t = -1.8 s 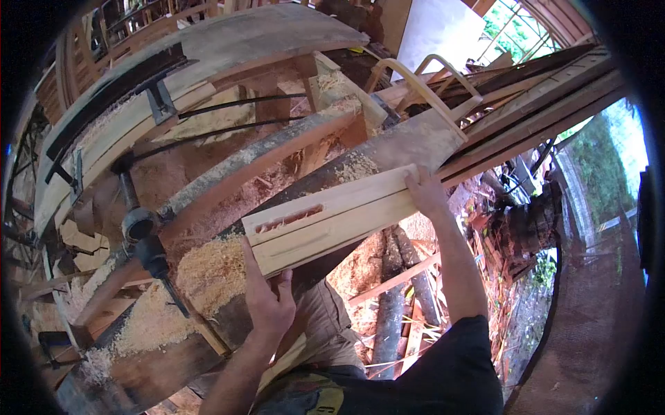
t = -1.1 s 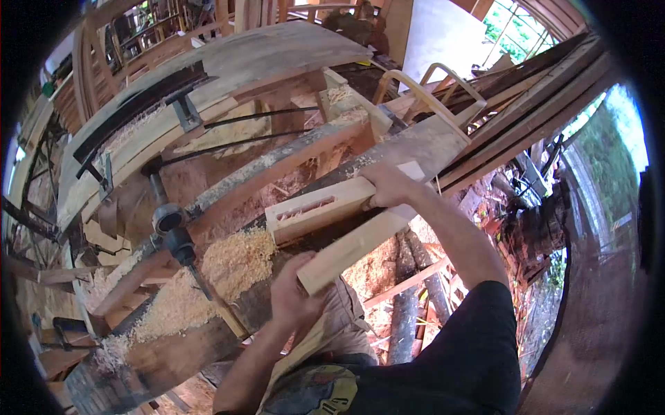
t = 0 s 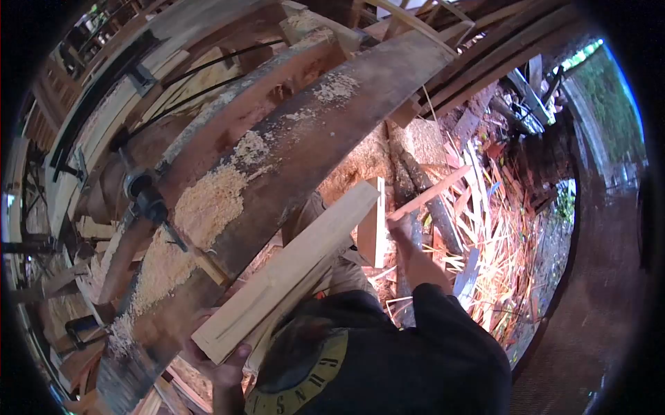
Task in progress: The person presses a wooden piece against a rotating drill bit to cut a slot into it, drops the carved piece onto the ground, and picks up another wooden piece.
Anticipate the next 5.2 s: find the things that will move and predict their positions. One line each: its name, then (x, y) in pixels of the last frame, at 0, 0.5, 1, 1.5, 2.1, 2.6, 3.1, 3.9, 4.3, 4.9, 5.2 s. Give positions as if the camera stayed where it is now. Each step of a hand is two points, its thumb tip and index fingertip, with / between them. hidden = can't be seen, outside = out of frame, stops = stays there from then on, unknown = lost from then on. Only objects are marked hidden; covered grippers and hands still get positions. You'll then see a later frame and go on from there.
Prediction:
pale wooden block with dark streak: (288, 272) (244, 277) (216, 267) (209, 257) (206, 252) (204, 250) (203, 246) (204, 246) (202, 246) (200, 245) (195, 241)
left hand: (247, 347)/(204, 320) (199, 331)/(189, 317) (175, 316)/(164, 305) (164, 308)/(157, 300) (162, 307)/(155, 299) (157, 302)/(155, 297) (157, 301)/(154, 295) (159, 305)/(151, 296) (157, 301)/(152, 296) (155, 299)/(149, 291) (152, 293)/(143, 285)
right hand: (389, 218)/(402, 214) (322, 205)/(318, 173) (289, 198)/(289, 167) (286, 192)/(301, 163) (281, 189)/(295, 159) (282, 187)/(294, 158) (276, 186)/(289, 159) (281, 186)/(288, 161) (278, 185)/(284, 162) (275, 179)/(274, 157) (269, 173)/(266, 152)

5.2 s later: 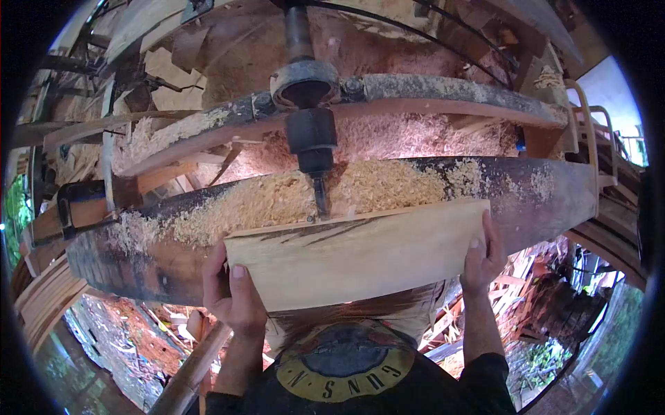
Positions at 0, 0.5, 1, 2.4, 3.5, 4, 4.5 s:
pale wooden block with dark streak: (359, 257) (362, 259) (362, 278) (365, 266) (365, 262) (361, 253) (368, 273)
left hand: (236, 269)/(222, 243) (241, 270)/(221, 234) (249, 301)/(228, 265) (256, 293)/(234, 258) (252, 278)/(231, 247) (247, 265)/(226, 228) (262, 296)/(237, 258)
right hand: (476, 241)/(487, 214) (465, 239)/(488, 206) (466, 259)/(487, 228) (478, 258)/(496, 229) (479, 247)/(493, 219) (479, 237)/(493, 211) (480, 251)/(495, 224)

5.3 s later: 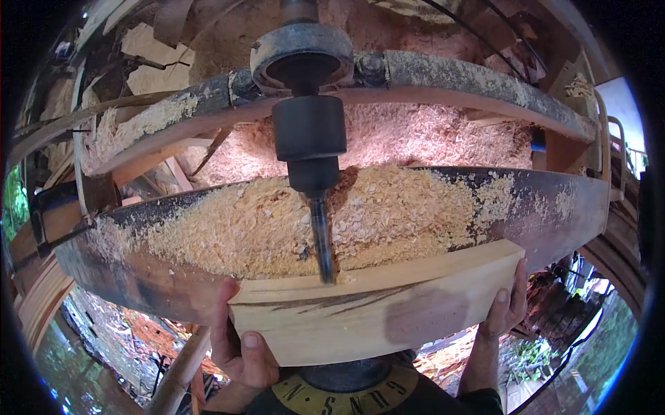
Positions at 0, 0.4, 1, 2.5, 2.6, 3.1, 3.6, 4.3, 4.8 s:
pale wooden block with dark streak: (378, 308) (380, 308) (382, 297) (387, 308) (386, 308) (387, 305) (388, 307) (393, 303) (394, 296)
left hand: (250, 335)/(221, 291) (250, 334)/(220, 292) (241, 319)/(210, 274) (261, 338)/(229, 307) (263, 339)/(229, 308) (263, 338)/(230, 306) (262, 337)/(232, 302) (252, 321)/(219, 286) (246, 309)/(218, 278)
right hand: (505, 292)/(522, 259) (507, 288)/(522, 256) (510, 273)/(523, 243) (510, 289)/(522, 261) (512, 289)/(524, 260) (513, 287)/(525, 257) (514, 286)/(526, 257) (515, 275)/(529, 246) (516, 266)/(531, 238)

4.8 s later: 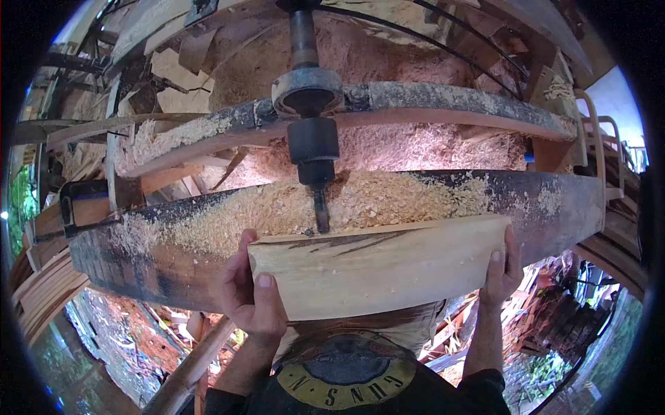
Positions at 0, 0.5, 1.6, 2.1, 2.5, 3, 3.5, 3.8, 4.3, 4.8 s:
pale wooden block with dark streak: (381, 270) (384, 282) (385, 285) (384, 283) (385, 279) (383, 269) (384, 271) (386, 284) stops
left hand: (260, 278)/(241, 249) (265, 295)/(248, 265) (278, 306)/(256, 283) (277, 303)/(258, 279) (276, 298)/(253, 268) (269, 281)/(247, 252) (268, 285)/(247, 258) (272, 304)/(252, 279) (282, 309)/(260, 290) (286, 304)/(262, 285)
right hand: (498, 252)/(509, 227) (496, 263)/(506, 238) (503, 275)/(512, 250) (504, 269)/(513, 245) (504, 264)/(512, 239) (504, 252)/(514, 227) (504, 250)/(514, 225) (504, 261)/(513, 235) (508, 268)/(516, 244) (509, 268)/(517, 243)

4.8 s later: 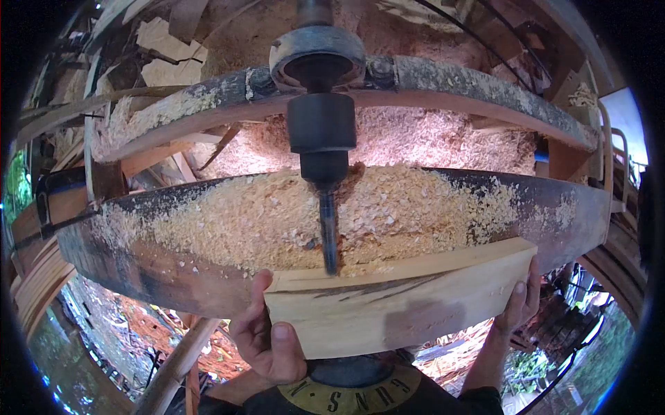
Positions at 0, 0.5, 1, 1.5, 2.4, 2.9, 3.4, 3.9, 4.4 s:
pale wooden block with dark streak: (402, 302) (406, 300) (407, 296) (407, 288) (411, 309) (407, 303) (408, 301) (414, 297) (415, 294)
left hand: (282, 326)/(253, 303) (283, 323)/(253, 294) (275, 315)/(237, 283) (270, 298)/(234, 265) (289, 335)/(264, 313) (295, 332)/(270, 306) (294, 326)/(271, 305) (293, 322)/(269, 308) (287, 316)/(263, 298)
right hand: (524, 284)/(533, 256) (524, 281)/(534, 254) (524, 276)/(534, 249) (524, 270)/(535, 245) (524, 287)/(534, 260) (526, 287)/(535, 261) (528, 283)/(538, 257) (529, 279)/(537, 251) (530, 272)/(536, 246)

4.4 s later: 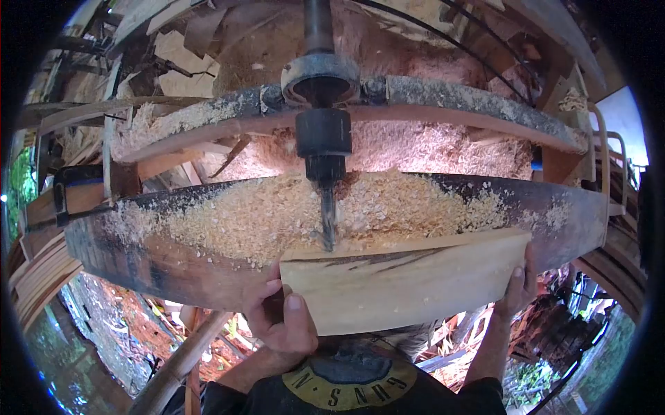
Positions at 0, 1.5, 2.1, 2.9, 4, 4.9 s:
pale wooden block with dark streak: (407, 284) (407, 292) (413, 296) (421, 295) (424, 292) (426, 290)
left hand: (290, 301)/(270, 283) (294, 314)/(284, 306) (309, 315)/(302, 311) (325, 312)/(314, 307) (327, 306)/(310, 304) (327, 307)/(306, 298)
right hand: (520, 268)/(526, 244) (519, 277)/(527, 252) (525, 285)/(533, 260) (534, 282)/(532, 263) (530, 278)/(538, 255) (529, 277)/(539, 255)

